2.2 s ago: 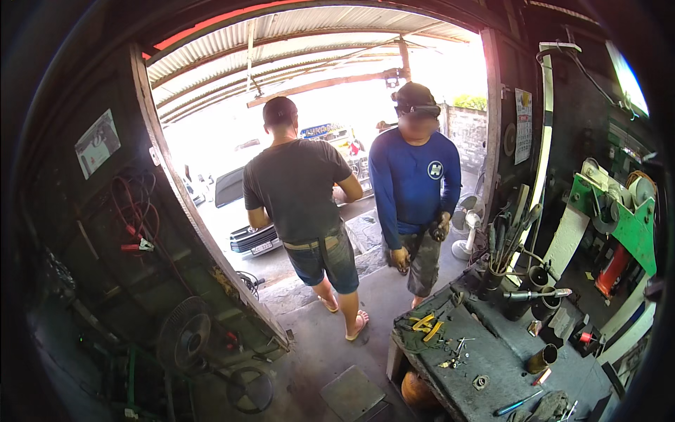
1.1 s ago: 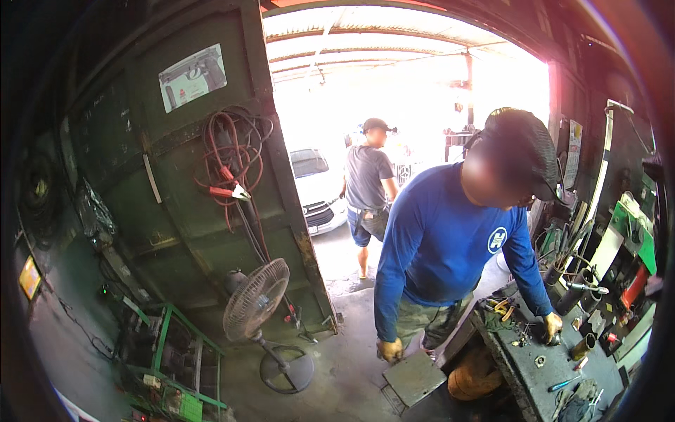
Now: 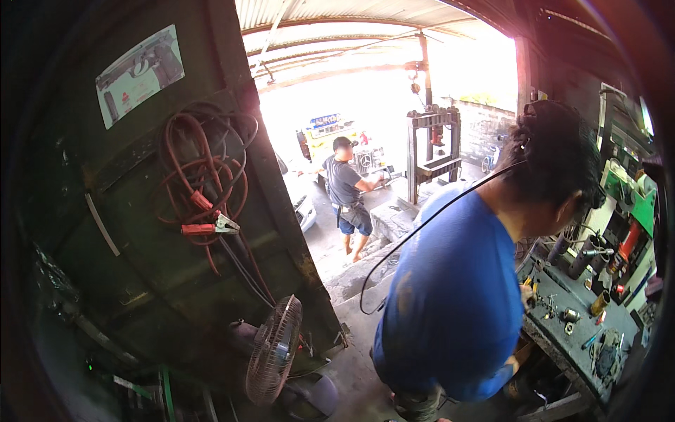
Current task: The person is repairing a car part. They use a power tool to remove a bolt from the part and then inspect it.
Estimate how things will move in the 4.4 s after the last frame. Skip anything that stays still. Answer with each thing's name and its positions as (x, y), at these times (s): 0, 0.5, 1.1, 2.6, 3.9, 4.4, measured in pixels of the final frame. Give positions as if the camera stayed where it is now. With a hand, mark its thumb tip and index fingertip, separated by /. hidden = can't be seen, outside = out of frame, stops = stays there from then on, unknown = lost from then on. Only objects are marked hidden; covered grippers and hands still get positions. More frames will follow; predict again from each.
left hand: outside outside (390, 394)/(392, 392) (396, 285)/(396, 286) (471, 247)/(471, 250) (467, 253)/(466, 256)
right hand: (412, 417)/(416, 415) outside outside (423, 355)/(423, 359) (475, 359)/(470, 363) (438, 303)/(434, 309)

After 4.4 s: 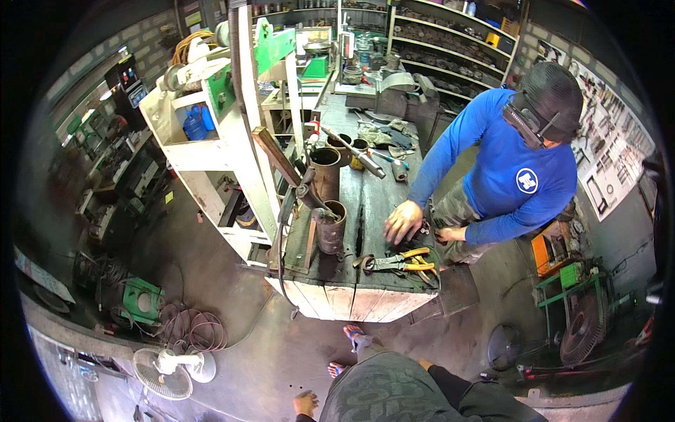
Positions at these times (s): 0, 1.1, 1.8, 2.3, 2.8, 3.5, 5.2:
left hand: (312, 393)/(313, 391) outside outside outside outside (331, 409)/(332, 408) (399, 345)/(397, 348)
right hand: (410, 368)/(411, 367) (293, 325)/(299, 323) (266, 396)/(269, 393) (247, 418)/(248, 408) outside outside (468, 391)/(465, 392)

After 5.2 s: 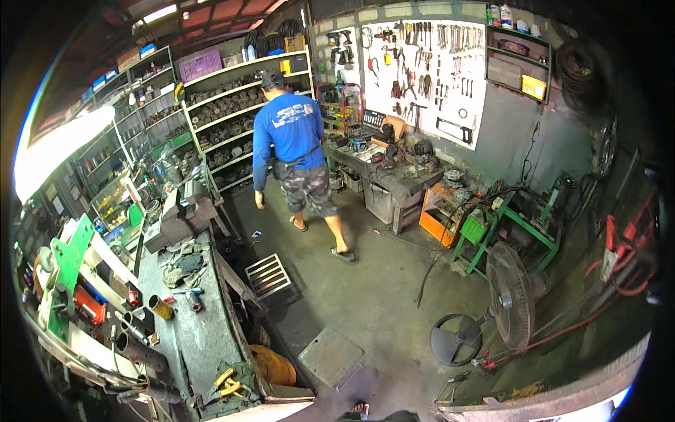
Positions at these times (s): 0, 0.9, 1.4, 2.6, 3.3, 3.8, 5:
left hand: outside (345, 348)/(350, 351) (332, 279)/(334, 281) (324, 212)/(322, 214) (352, 174)/(352, 176) (379, 163)/(378, 164) (388, 172)/(385, 173)
right hand: outside (415, 303)/(416, 309) (414, 267)/(416, 272) (388, 198)/(391, 204) (398, 207)/(399, 211) (401, 204)/(399, 207) (363, 193)/(361, 197)

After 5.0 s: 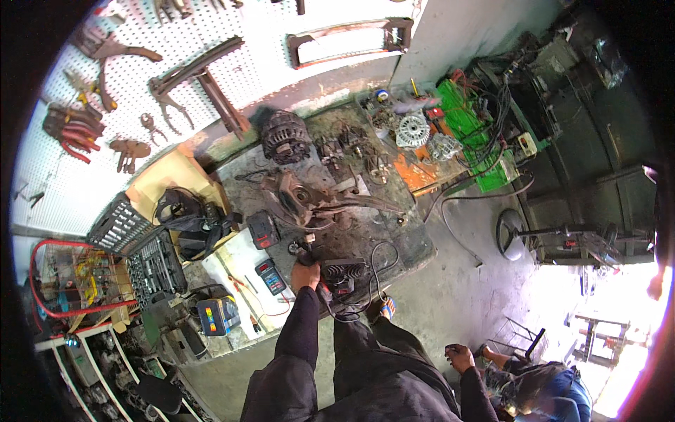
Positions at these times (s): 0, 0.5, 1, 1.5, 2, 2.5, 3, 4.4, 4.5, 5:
black and orange corded die grinder: (311, 274) (308, 275) (304, 276) (301, 280) (302, 324) (360, 376) (401, 393) outside outside (269, 414)
left hand: (317, 261)/(307, 264) (310, 264)/(301, 268) (307, 268)/(300, 272) (303, 272)/(297, 275) (306, 312)/(302, 307) (377, 367)/(369, 360) (422, 381)/(412, 378) (293, 418)/(285, 417) (293, 417)/(284, 415) outside
right hand: (447, 351)/(445, 351) (436, 370)/(437, 369) (437, 364)/(437, 363) (438, 362)/(437, 361) (428, 348)/(426, 349) (411, 327)/(407, 316) (416, 358)/(403, 345) (374, 319)/(377, 308) (365, 301)/(369, 289) (370, 218)/(374, 200)

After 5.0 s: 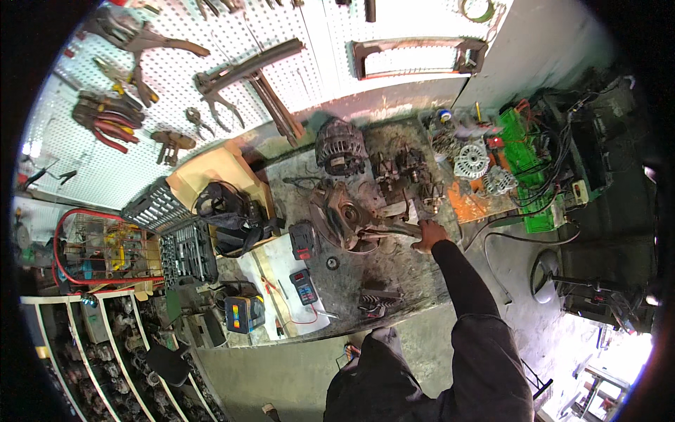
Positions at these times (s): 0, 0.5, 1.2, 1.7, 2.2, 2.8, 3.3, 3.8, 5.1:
black and orange corded die grinder: (272, 415) outside (306, 421) (298, 398) (346, 383) (524, 349) (593, 344) (612, 367) (617, 374)
steering knuckle with hub and dust shield: (356, 218) (359, 221) (413, 256) (476, 385) outside outside (477, 409) hidden hidden
left hand: outside (303, 419)/(298, 416) (317, 413)/(311, 413) (310, 395)/(301, 390) (354, 389)/(351, 384) (515, 358)/(517, 354) (584, 350)/(585, 345) (606, 369)/(606, 367) (614, 374)/(614, 371)
right hand: (414, 244)/(421, 226) (404, 267)/(413, 266) (480, 281)/(487, 283) (469, 411)/(472, 414) outside outside outside outside (566, 413)/(565, 413)

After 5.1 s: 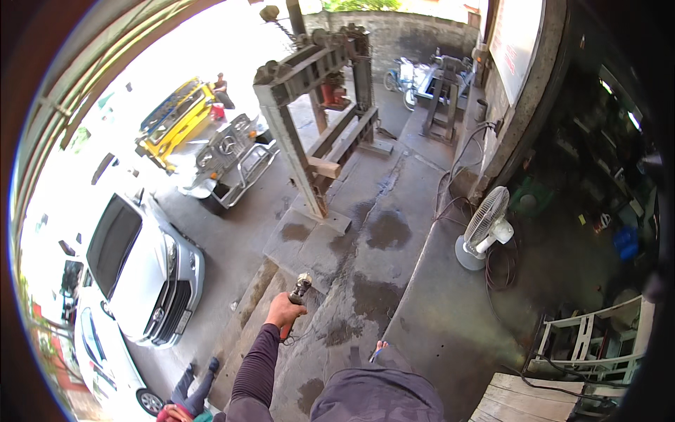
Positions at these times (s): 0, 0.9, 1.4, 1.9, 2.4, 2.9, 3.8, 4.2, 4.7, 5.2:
black and orange corded die grinder: (293, 305) (350, 172) (374, 137) (374, 146) (368, 158) (365, 166) (375, 160) stops
steering knuckle with hub and dust shield: hidden (408, 251) (416, 190) (391, 163) (385, 159) (386, 167) stops
left hand: (304, 311)/(298, 310) (345, 198)/(341, 197) (368, 157)/(365, 158) (370, 162)/(366, 162) (366, 172)/(362, 172) (361, 180)/(358, 179) (372, 169)/(370, 172) (378, 162)/(378, 165) (373, 163)/(371, 166) (373, 161)/(372, 163)
right hand: (473, 409)/(474, 413) (412, 273)/(414, 277) (420, 200)/(423, 203) (401, 171)/(406, 173) (401, 165)/(402, 166) (412, 166)/(412, 165) (415, 172)/(414, 168) (417, 177)/(416, 175) (412, 179)/(412, 178) (411, 177)/(411, 177)

